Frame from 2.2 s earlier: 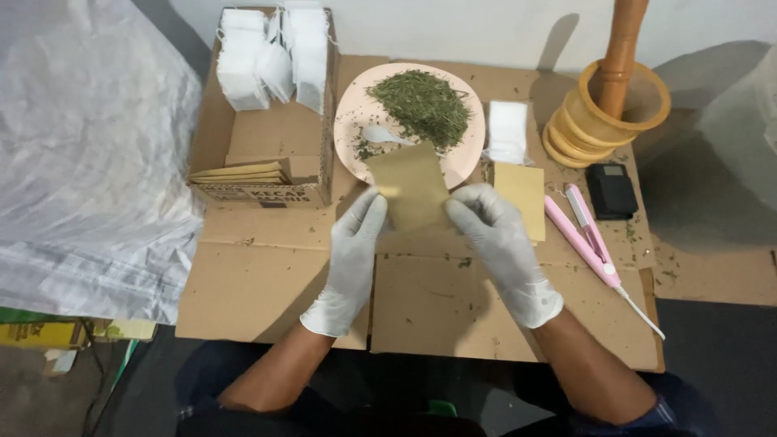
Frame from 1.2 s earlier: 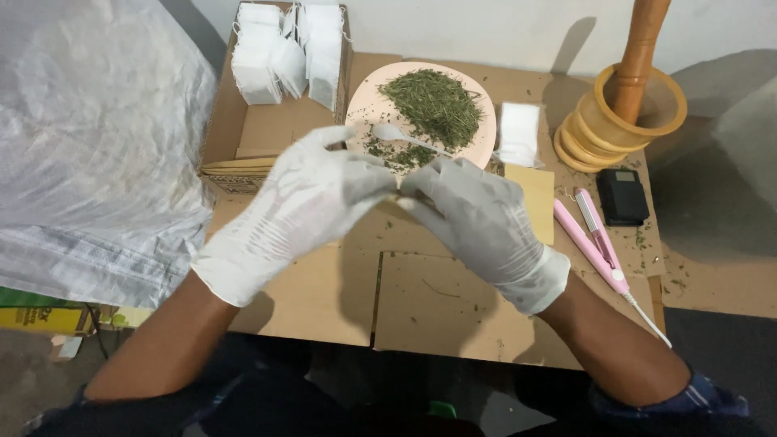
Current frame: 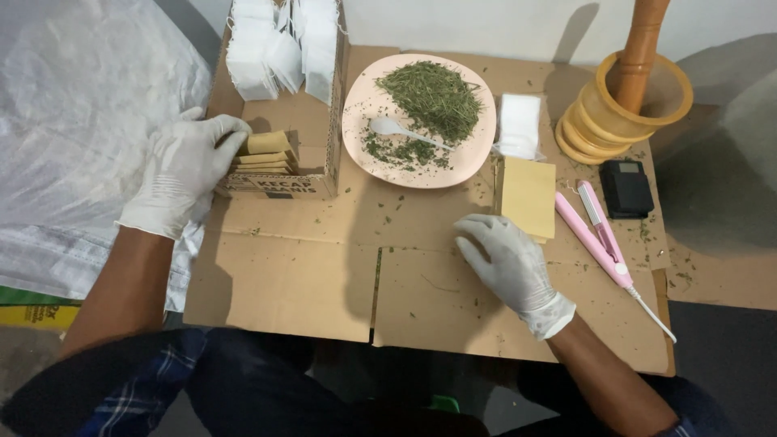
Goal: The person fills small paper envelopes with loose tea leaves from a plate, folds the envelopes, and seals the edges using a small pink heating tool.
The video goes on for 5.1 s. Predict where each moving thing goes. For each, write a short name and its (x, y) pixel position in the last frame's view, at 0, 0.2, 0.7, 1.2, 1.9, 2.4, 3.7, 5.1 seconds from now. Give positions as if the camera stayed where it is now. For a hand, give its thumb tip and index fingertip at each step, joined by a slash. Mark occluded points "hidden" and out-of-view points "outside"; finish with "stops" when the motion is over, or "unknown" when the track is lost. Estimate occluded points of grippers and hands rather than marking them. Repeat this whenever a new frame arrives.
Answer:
left hand: (238, 133)/(243, 130) (235, 135)/(242, 140) (256, 137)/(236, 160) (270, 152)/(271, 147) (295, 79)/(293, 92) (322, 83)/(310, 96) (283, 39)/(282, 48) (464, 257)/(458, 220)
right hand: (462, 240)/(455, 227) (457, 241)/(451, 228) (451, 243)/(445, 233) (447, 246)/(445, 233) (451, 242)/(445, 231) (451, 242)/(445, 229) (451, 242)/(444, 231) (485, 248)/(481, 234)

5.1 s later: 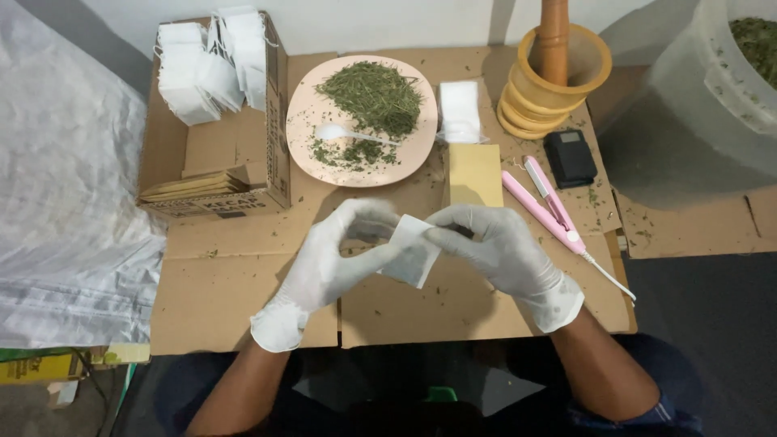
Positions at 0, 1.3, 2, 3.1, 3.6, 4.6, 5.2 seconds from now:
white filled tea bag: (410, 251) (377, 213) (393, 244) (362, 209) (381, 214) (391, 243) (380, 248)
pink heat sealer: (546, 208) (546, 208) (546, 208) (554, 185) (479, 228) (418, 230) (416, 234)
left hand: (402, 249)/(393, 214) (364, 220)/(360, 213) (378, 250)/(378, 209) (346, 222)/(346, 212) (357, 228)/(360, 211) (377, 237)/(380, 223) (390, 257)/(386, 209)
right hand: (421, 238)/(417, 225) (463, 239)/(458, 199) (407, 237)/(377, 198) (546, 212)/(575, 183) (479, 256)/(466, 200) (420, 249)/(414, 216) (418, 253)/(414, 220)

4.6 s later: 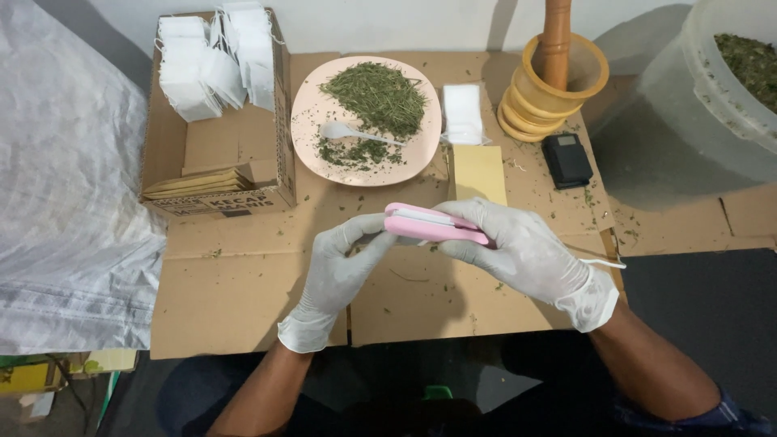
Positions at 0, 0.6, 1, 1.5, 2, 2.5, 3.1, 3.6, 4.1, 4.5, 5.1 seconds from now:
pink heat sealer: (437, 226) (433, 230) (427, 235) (424, 233) (417, 227) (418, 228) (423, 225) (429, 217) stops
left hand: (396, 233)/(398, 220) (411, 253)/(406, 206) (408, 248)/(402, 206) (406, 244)/(399, 211) (400, 236)/(393, 207) (401, 237)/(395, 208) (402, 232)/(397, 202) (396, 225)/(399, 218) (399, 235)/(401, 228) (387, 229)/(399, 228) (395, 235)/(402, 228)
right hand: (440, 245)/(432, 212) (436, 249)/(430, 217) (432, 257)/(425, 220) (431, 255)/(420, 219) (419, 247)/(411, 214) (420, 247)/(412, 215) (419, 242)/(412, 215) (424, 235)/(418, 207) stops

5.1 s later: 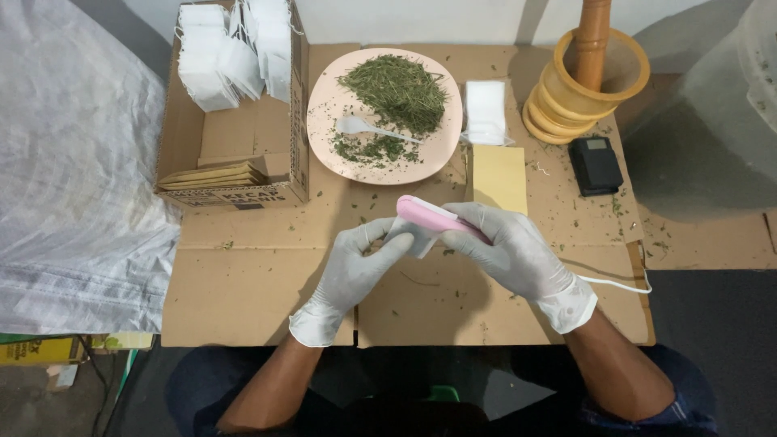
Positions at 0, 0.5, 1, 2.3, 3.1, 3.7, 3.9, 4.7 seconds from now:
white filled tea bag: (416, 235) (416, 230) (422, 228) (426, 231) (428, 232) (416, 211) (415, 210) (405, 206)
pink heat sealer: (447, 221) (431, 222) (435, 219) (413, 224) (419, 220) (513, 176) (563, 185) (559, 198)
left hand: (407, 239)/(415, 232) (418, 233)/(419, 212) (411, 241)/(414, 235) (416, 231)/(424, 222) (406, 223)/(423, 216) (391, 219)/(403, 205) (388, 216)/(398, 203) (377, 209)/(392, 200)
right hand: (439, 237)/(436, 210) (439, 234)/(429, 214) (449, 227)/(442, 207) (450, 228)/(438, 216) (451, 227)/(439, 215) (539, 188)/(547, 155) (561, 196)/(580, 178) (545, 214)/(578, 180)

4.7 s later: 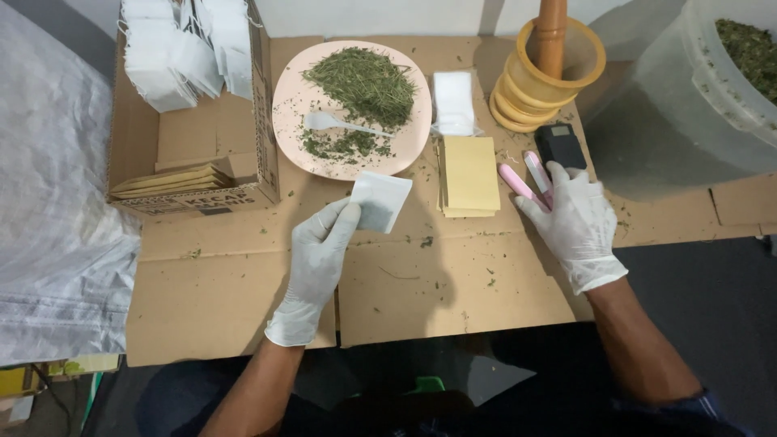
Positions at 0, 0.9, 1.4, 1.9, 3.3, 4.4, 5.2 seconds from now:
white filled tea bag: (379, 202) (370, 201) (368, 198) (400, 242) (437, 190) (402, 208) (402, 264)
pink heat sealer: (532, 185) (535, 207) stops
brown paper envelope: (470, 172) (470, 172) (483, 158) (434, 207) (364, 220) (384, 206) (371, 230)
left hand: (351, 206)/(366, 196) (343, 204)/(360, 197) (341, 204)/(358, 197) (370, 237)/(391, 236) (336, 211)/(371, 217) (378, 233)/(363, 242) (369, 233)/(359, 253)
right hand: (516, 201)/(544, 167) (478, 206)/(479, 198) (529, 151)/(523, 143) (454, 199)/(444, 184) (468, 195)/(451, 192) (402, 234)/(405, 224) (389, 246)/(396, 240)

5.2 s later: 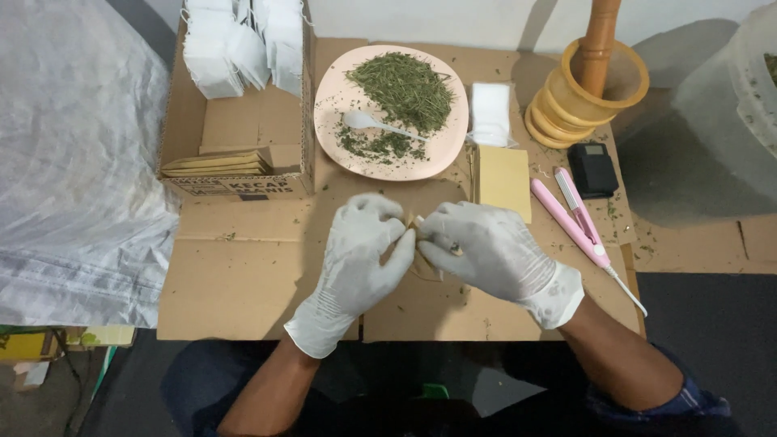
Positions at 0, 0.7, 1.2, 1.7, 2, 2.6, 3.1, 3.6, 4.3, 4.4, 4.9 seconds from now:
white filled tea bag: (437, 265) (448, 279) (470, 271) (445, 283) (460, 262) (499, 208) (485, 218) (464, 203) (439, 203) (439, 205) (425, 210)
brown paper envelope: (413, 228) (412, 252) (432, 249) (436, 255) (439, 253) (429, 242) (432, 244) (426, 235) (411, 221) stops
left hand: (410, 231)/(398, 249) (433, 275)/(410, 237) (427, 281)/(443, 201) (434, 283)/(452, 218) (433, 284)/(449, 216) (441, 270)/(429, 198) (451, 273)/(430, 203) (454, 267)/(418, 192) (414, 245)/(398, 179) (413, 242)/(398, 180) (409, 235)/(395, 189)
right hand: (425, 245)/(432, 240) (432, 253)/(433, 241) (453, 251)/(466, 234) (455, 257)/(439, 239) (470, 238)/(439, 220) (503, 223)/(499, 208) (496, 215)/(494, 213) (470, 208)/(470, 201) (449, 220)/(448, 179) (448, 220)/(447, 187) (432, 225)/(425, 205)

